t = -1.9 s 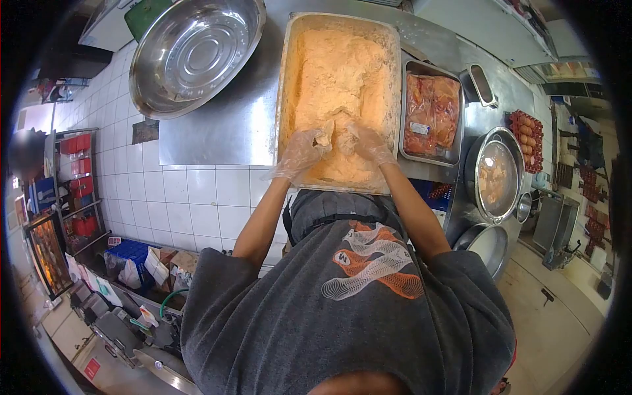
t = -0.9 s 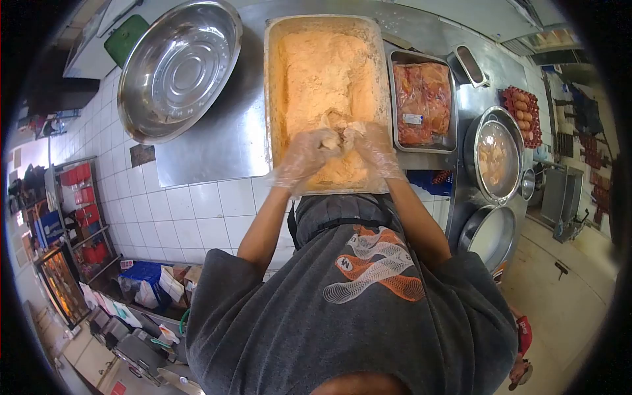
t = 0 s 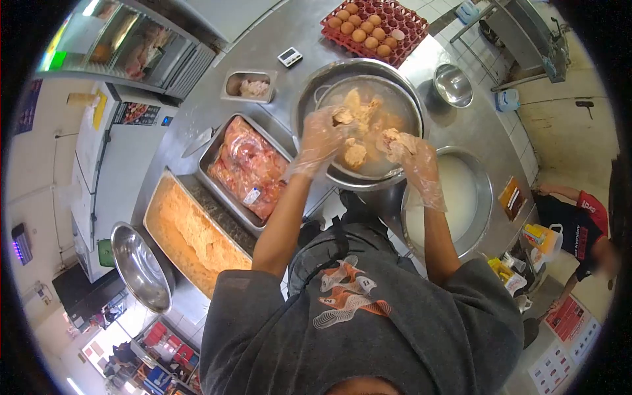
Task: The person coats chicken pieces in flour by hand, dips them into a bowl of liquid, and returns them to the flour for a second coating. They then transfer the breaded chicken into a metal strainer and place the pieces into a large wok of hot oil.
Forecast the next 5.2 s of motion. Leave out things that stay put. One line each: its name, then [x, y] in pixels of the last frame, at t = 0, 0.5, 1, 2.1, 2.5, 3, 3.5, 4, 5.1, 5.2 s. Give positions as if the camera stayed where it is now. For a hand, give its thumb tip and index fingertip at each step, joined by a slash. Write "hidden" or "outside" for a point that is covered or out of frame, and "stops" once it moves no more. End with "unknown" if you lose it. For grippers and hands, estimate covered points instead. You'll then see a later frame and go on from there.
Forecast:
flour-coated chicken pieces: [352, 112] [365, 120] [362, 125] hidden hidden hidden hidden hidden hidden hidden
flour-coated chicken pieces: [394, 144] [403, 126] [386, 113] hidden hidden hidden hidden hidden hidden hidden
flour-coated chicken pieces: hidden hidden hidden hidden [189, 191] [179, 205] [207, 278] [215, 278] [214, 283] [208, 285]
flour-coated chicken pieces: hidden hidden hidden hidden hidden hidden [226, 242] [215, 259] stops
left hand: [352, 124]/[346, 114] [353, 132]/[339, 123] [313, 177]/[301, 163] [214, 253]/[202, 243] [196, 190]/[189, 186] [182, 204]/[179, 202] [209, 279]/[208, 275] [219, 278]/[213, 274] [214, 282]/[208, 278] [208, 284]/[204, 281]
right hand: [399, 148]/[397, 139] [412, 125]/[414, 122] [397, 131]/[397, 125] [252, 260]/[254, 251] [244, 257]/[245, 246] [241, 256]/[243, 254] [214, 237]/[213, 220] [230, 266]/[222, 259] [223, 264]/[222, 257] [220, 264]/[217, 254]

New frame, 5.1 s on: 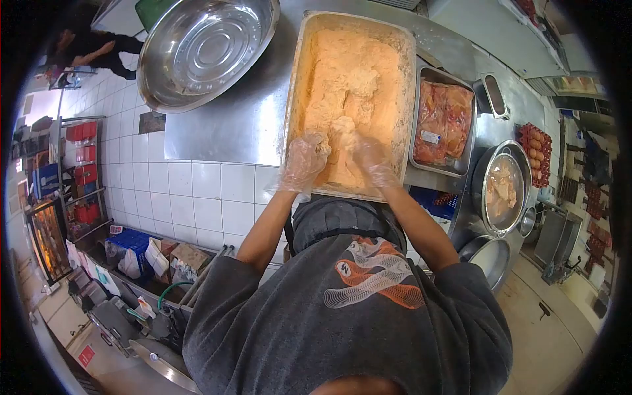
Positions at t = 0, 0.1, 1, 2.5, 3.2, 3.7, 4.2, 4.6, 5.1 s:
flour-coated chicken pieces: [323, 148] [321, 144] [339, 142] [353, 147] [514, 171] [540, 195] [520, 180] hidden hidden
flour-coated chicken pieces: [344, 131] [358, 136] [373, 136] [370, 150] [511, 202] [505, 212] [520, 220] hidden hidden
left hand: [327, 148]/[323, 137] [325, 143]/[321, 135] [348, 140]/[343, 139] [357, 146]/[354, 144] [512, 158]/[512, 147] [540, 195]/[539, 190] [518, 177]/[513, 169] [480, 161]/[467, 154] [346, 120]/[321, 92]
right hand: [354, 145]/[354, 137] [362, 143]/[365, 132] [377, 144]/[379, 136] [371, 153]/[372, 143] [516, 204]/[516, 200] [511, 219]/[513, 209] [522, 239]/[526, 230] [513, 194]/[511, 177] [353, 100]/[360, 68]

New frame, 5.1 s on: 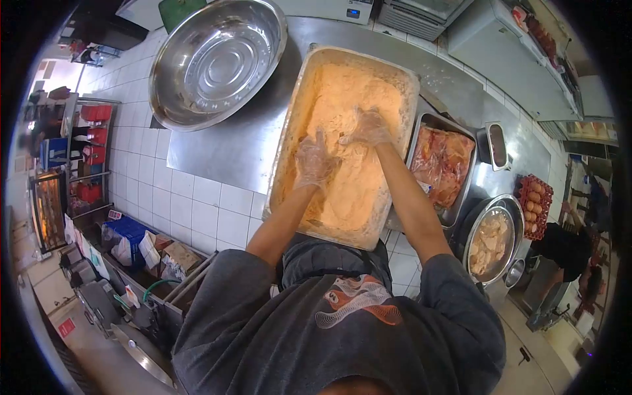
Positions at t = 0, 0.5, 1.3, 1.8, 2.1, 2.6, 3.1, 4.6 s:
flour-coated chicken pieces: hidden hidden [323, 176] [310, 174] [312, 171] [326, 173] [332, 172] [309, 155]
flour-coated chicken pieces: hidden [349, 137] [354, 142] [353, 134] [350, 139] [357, 154] [346, 174] [328, 191]
left hand: [338, 159]/[316, 128] [322, 143]/[317, 129] [318, 176]/[308, 164] [312, 181]/[305, 166] [314, 174]/[306, 161] [330, 175]/[324, 164] [335, 172]/[330, 168] [312, 166]/[312, 154]
right hand: [346, 140]/[359, 107] [348, 138]/[349, 142] [362, 182]/[362, 167] [338, 146]/[333, 136] [348, 151]/[347, 139] [365, 175]/[364, 167] [350, 176]/[347, 167] [349, 210]/[336, 203]

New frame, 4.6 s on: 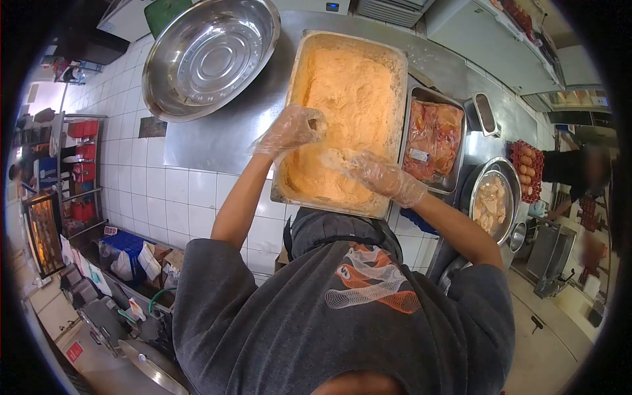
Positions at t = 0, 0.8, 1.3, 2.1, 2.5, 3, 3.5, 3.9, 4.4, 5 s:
flour-coated chicken pieces: [316, 124] [368, 131] [511, 192] [499, 205] hidden hidden hidden hidden hidden hidden
flour-coated chicken pieces: [336, 160] [419, 157] [503, 215] [506, 236] hidden hidden hidden hidden hidden hidden
flour-coated chicken pieces: hidden hidden hidden hidden hidden hidden [324, 114] [322, 145] [328, 136] [335, 133]
flour-coated chicken pieces: hidden hidden hidden hidden hidden hidden [354, 103] [362, 119] [356, 120] [363, 114]
left hand: [321, 134]/[319, 124] [370, 134]/[373, 120] [510, 195]/[515, 183] [497, 210]/[496, 209] [474, 174]/[467, 155] [344, 133]/[325, 108] [333, 119]/[320, 111] [337, 162]/[316, 137] [328, 142]/[322, 126] [335, 135]/[335, 124]
right hand: [358, 176]/[345, 170] [430, 175]/[429, 162] [502, 223]/[505, 214] [508, 251]/[513, 244] [494, 212]/[503, 190] [318, 105]/[325, 79] [349, 107]/[359, 105] [341, 137]/[362, 107] [357, 127]/[362, 109] [364, 124]/[361, 106]

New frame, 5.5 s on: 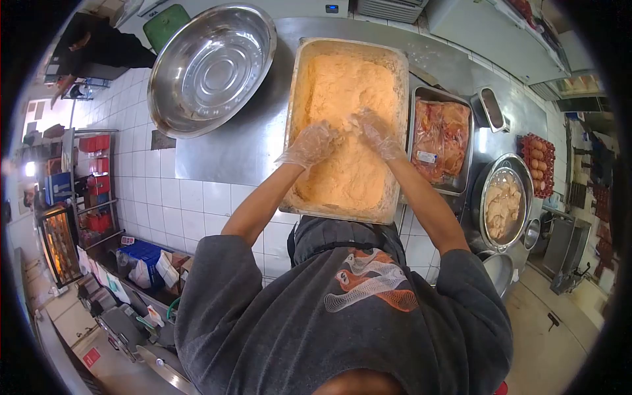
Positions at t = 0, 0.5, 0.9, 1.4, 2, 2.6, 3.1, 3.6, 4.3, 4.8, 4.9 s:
flour-coated chicken pieces: [335, 138] [322, 124] [321, 126] [326, 120] [326, 120] [327, 114] [363, 125] [531, 187] hidden hidden hidden
flour-coated chicken pieces: [354, 123] [362, 117] [374, 128] [368, 138] [369, 140] [378, 145] [405, 139] [526, 216] hidden hidden hidden
left hand: [333, 143]/[335, 138] [328, 123]/[320, 115] [334, 126]/[324, 129] [332, 117]/[326, 115] [334, 121]/[326, 118] [334, 115]/[328, 115] [371, 123]/[366, 119] [532, 189]/[533, 186] [516, 204]/[525, 194] [504, 206]/[509, 194] [503, 205]/[507, 193]
right hand: [360, 127]/[351, 117] [363, 122]/[363, 107] [377, 135]/[376, 128] [366, 140]/[367, 131] [367, 144]/[364, 137] [372, 150]/[373, 143] [404, 143]/[403, 137] [525, 220]/[530, 217] [527, 214]/[533, 209] [506, 198]/[504, 195] [505, 197]/[504, 195]

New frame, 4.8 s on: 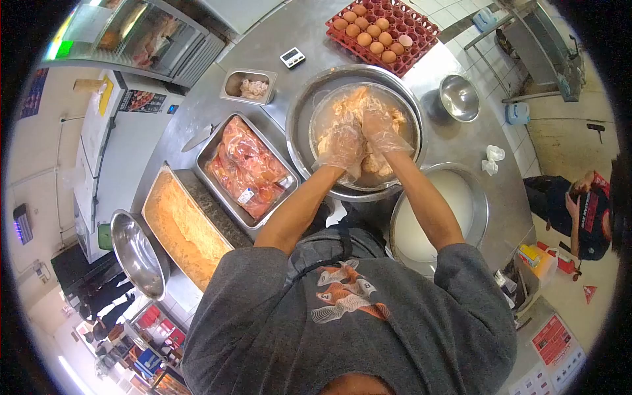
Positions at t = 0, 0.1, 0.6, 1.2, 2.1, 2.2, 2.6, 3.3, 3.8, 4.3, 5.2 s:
left hand: [361, 140]/[356, 119] [360, 138]/[355, 120] [357, 161]/[338, 139] [357, 161]/[342, 145] [380, 141]/[377, 116] [378, 145]/[373, 125] [350, 172]/[349, 159] [349, 174]/[343, 161] [359, 179]/[351, 164] [368, 185]/[368, 176] [390, 195]/[371, 189]
right hand: [366, 121]/[366, 118] [365, 121]/[365, 118] [387, 141]/[389, 135] [365, 131]/[364, 115] [389, 139]/[390, 136] [387, 147]/[387, 142] [370, 174]/[369, 168] [364, 165]/[365, 163] [369, 160]/[371, 158] [379, 179]/[382, 179] [390, 170]/[391, 168]

